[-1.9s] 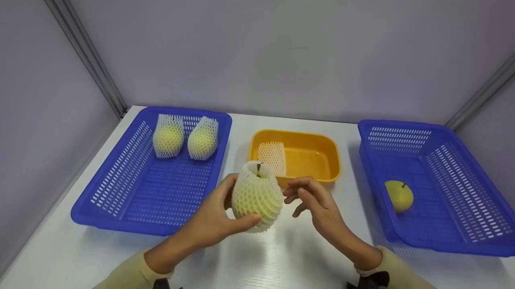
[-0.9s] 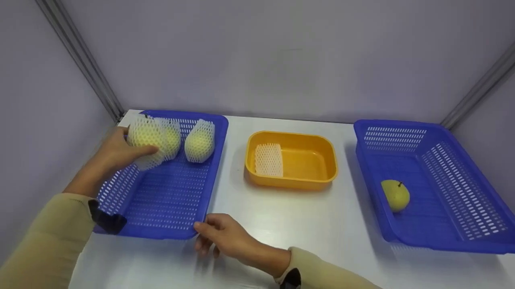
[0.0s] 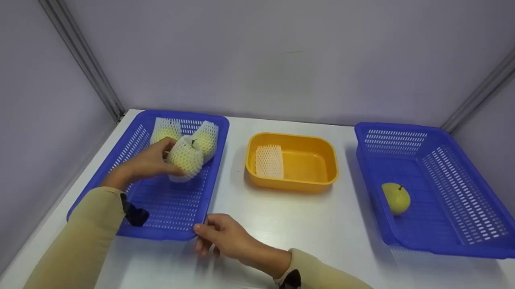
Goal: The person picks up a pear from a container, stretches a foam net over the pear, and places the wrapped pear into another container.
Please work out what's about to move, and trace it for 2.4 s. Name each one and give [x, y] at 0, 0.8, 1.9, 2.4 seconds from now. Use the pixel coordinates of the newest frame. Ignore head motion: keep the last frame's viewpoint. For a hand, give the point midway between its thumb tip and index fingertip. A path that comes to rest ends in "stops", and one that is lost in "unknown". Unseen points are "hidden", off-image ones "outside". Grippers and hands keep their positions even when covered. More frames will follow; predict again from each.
yellow pear in white foam net: [185, 159] [195, 168] stops
left hand: [186, 160] [196, 167] [196, 140] [226, 142]
right hand: [195, 230] [197, 230] [243, 208] [296, 184]

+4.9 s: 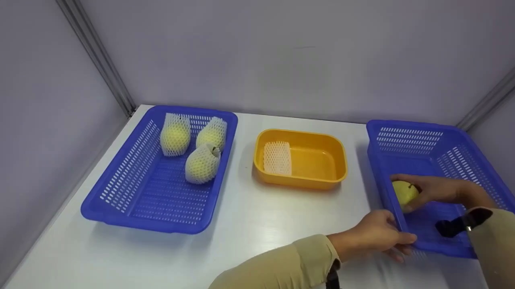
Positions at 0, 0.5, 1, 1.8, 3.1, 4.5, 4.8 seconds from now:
yellow pear: [405, 195] [407, 196] [415, 184] [395, 174] [311, 207] [298, 215] [297, 215]
left hand: [406, 232] [406, 233] [407, 232] [356, 177] [308, 201] [294, 211] [282, 203]
right hand: [395, 191] [396, 193] [404, 180] [385, 166] [314, 201] [316, 193] [334, 184]

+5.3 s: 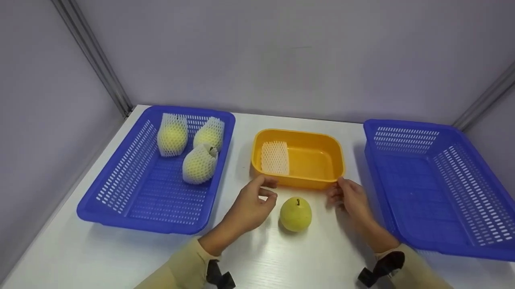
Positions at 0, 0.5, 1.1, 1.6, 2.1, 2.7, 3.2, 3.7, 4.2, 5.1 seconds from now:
white foam net sleeve: [275, 158] [275, 158] [275, 158] [282, 159] [284, 160] [283, 150] [285, 121] [299, 147] [312, 172] [311, 195]
left hand: [279, 189] [286, 141] unknown
right hand: [336, 180] [336, 180] [335, 180] [333, 180] [333, 180] [334, 180] [329, 179] [313, 181] [318, 182] [309, 192]

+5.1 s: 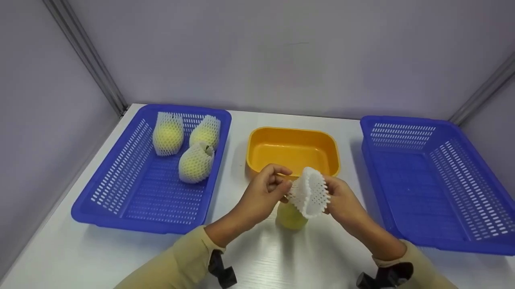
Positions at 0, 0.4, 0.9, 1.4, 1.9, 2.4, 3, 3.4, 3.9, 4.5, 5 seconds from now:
white foam net sleeve: [309, 193] [299, 186] [294, 193] [302, 198] [294, 199] [293, 203] [294, 202] [294, 208] stops
left hand: [291, 176] [276, 180] [280, 192] [288, 199] [294, 204] [291, 209] [295, 204] [293, 209] [292, 203] [288, 210] [291, 207]
right hand: [307, 189] [310, 195] [308, 207] [306, 206] [307, 208] [309, 208] [300, 203] [300, 208] [296, 203] [296, 212] [296, 205]

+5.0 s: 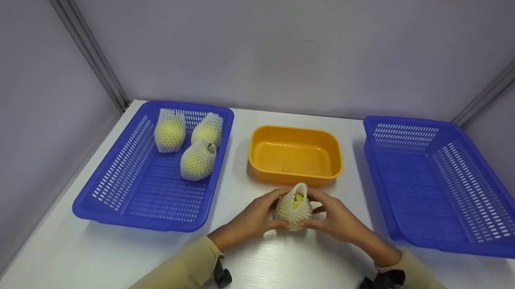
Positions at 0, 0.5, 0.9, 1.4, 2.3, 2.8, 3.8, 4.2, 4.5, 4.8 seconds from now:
yellow pear: [293, 211] [293, 210] [298, 203] [296, 202] [298, 191] [297, 193] [303, 191] [299, 195] stops
white foam net sleeve: [294, 208] [294, 208] [298, 200] [296, 199] [298, 190] [297, 191] [303, 189] [299, 193] stops
left hand: [293, 206] [293, 206] [296, 194] [294, 191] [282, 183] [286, 184] stops
right hand: [298, 205] [298, 206] [304, 195] [304, 192] [311, 189] [311, 188] [316, 186] [311, 189] [315, 187] [311, 190]

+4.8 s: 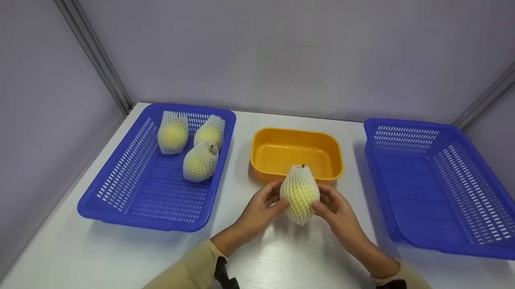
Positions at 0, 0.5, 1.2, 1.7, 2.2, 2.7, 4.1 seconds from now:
yellow pear: [300, 195] [302, 193] [298, 200] [295, 197] [279, 191] [224, 174] [148, 136]
white foam net sleeve: [300, 194] [302, 191] [298, 198] [295, 195] [279, 189] [223, 173] [148, 136]
left hand: [290, 188] [288, 186] [294, 195] [292, 193] [276, 187] [223, 169] [149, 136]
right hand: [312, 191] [314, 189] [308, 194] [310, 188] [304, 189] [276, 197] [204, 223]

